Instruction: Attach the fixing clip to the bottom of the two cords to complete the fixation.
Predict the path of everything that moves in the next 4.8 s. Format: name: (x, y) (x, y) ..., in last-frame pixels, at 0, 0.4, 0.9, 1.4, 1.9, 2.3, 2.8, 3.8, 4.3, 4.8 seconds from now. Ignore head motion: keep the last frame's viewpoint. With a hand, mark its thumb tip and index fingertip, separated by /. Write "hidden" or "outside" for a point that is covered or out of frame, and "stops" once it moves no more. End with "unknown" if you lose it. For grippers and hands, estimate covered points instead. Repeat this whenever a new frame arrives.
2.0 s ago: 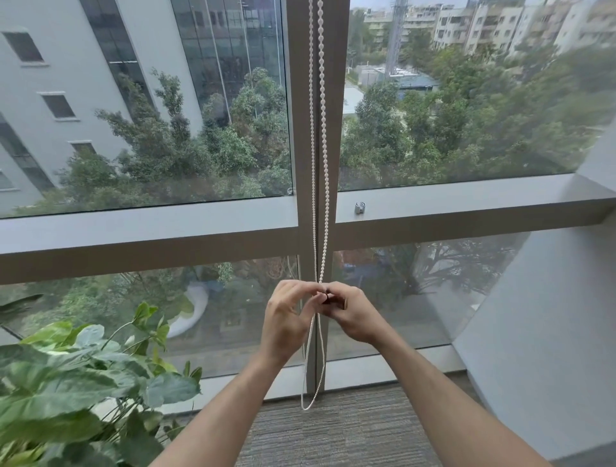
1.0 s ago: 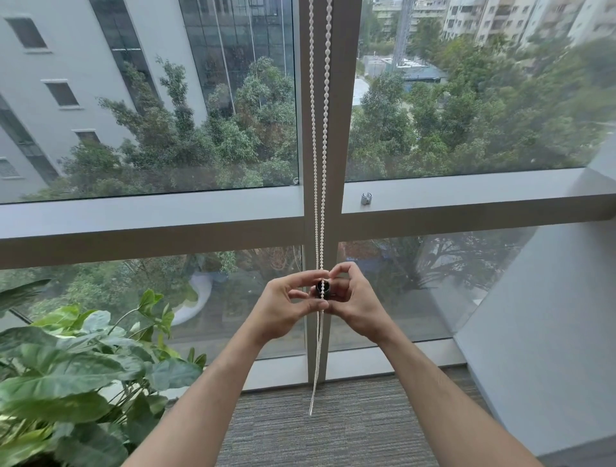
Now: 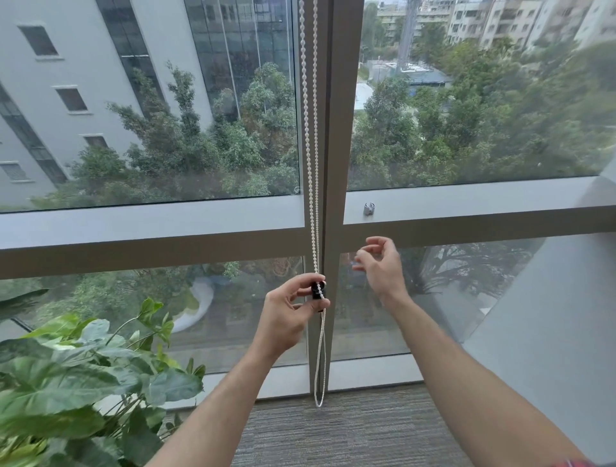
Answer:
small silvery fixing clip: (369, 209) (369, 209) (371, 210) (352, 235) (339, 281) (324, 292) (318, 293) stops
right hand: (362, 253)/(366, 244) (366, 210)/(379, 201) (362, 213)/(373, 210) (342, 238)/(348, 233) (335, 286)/(337, 271) (330, 295)/(328, 279) (332, 288)/(320, 275) (332, 287)/(319, 277) (333, 289)/(317, 275) (327, 282)/(315, 286)

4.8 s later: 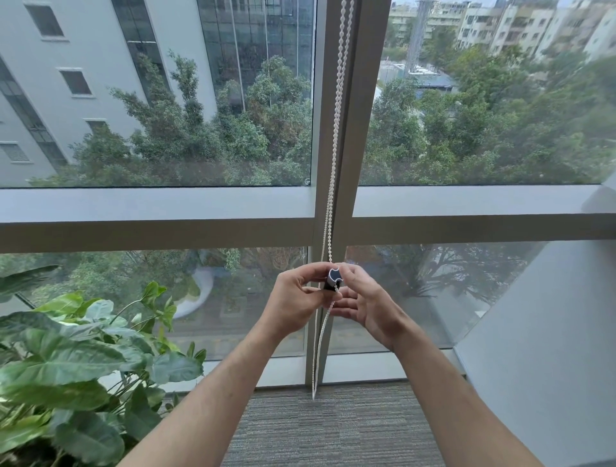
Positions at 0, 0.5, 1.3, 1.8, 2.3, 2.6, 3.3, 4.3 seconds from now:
white beaded blind cord loop: (330, 244) (331, 249) (329, 254) (331, 266) (324, 295) (324, 310) (319, 347) (307, 373)
black cord weight: (332, 284) (327, 288) (341, 289) (343, 310) (346, 347) (349, 363) (341, 399) (331, 432)
small silvery fixing clip: (333, 277) (333, 285) (333, 298) (334, 320) (336, 356) (339, 371) (335, 401) (326, 429)
left hand: (338, 294)/(342, 267) (336, 293)/(338, 276) (325, 307)/(336, 277) (334, 309)/(330, 298) (324, 342)/(322, 340) (327, 356)/(328, 358) (319, 380)/(319, 378) (307, 398)/(307, 394)
right hand: (339, 267)/(325, 273) (328, 282)/(334, 264) (320, 305)/(344, 271) (322, 326)/(341, 297) (326, 361)/(343, 335) (330, 377)/(344, 353) (328, 405)/(335, 397) (319, 427)/(326, 427)

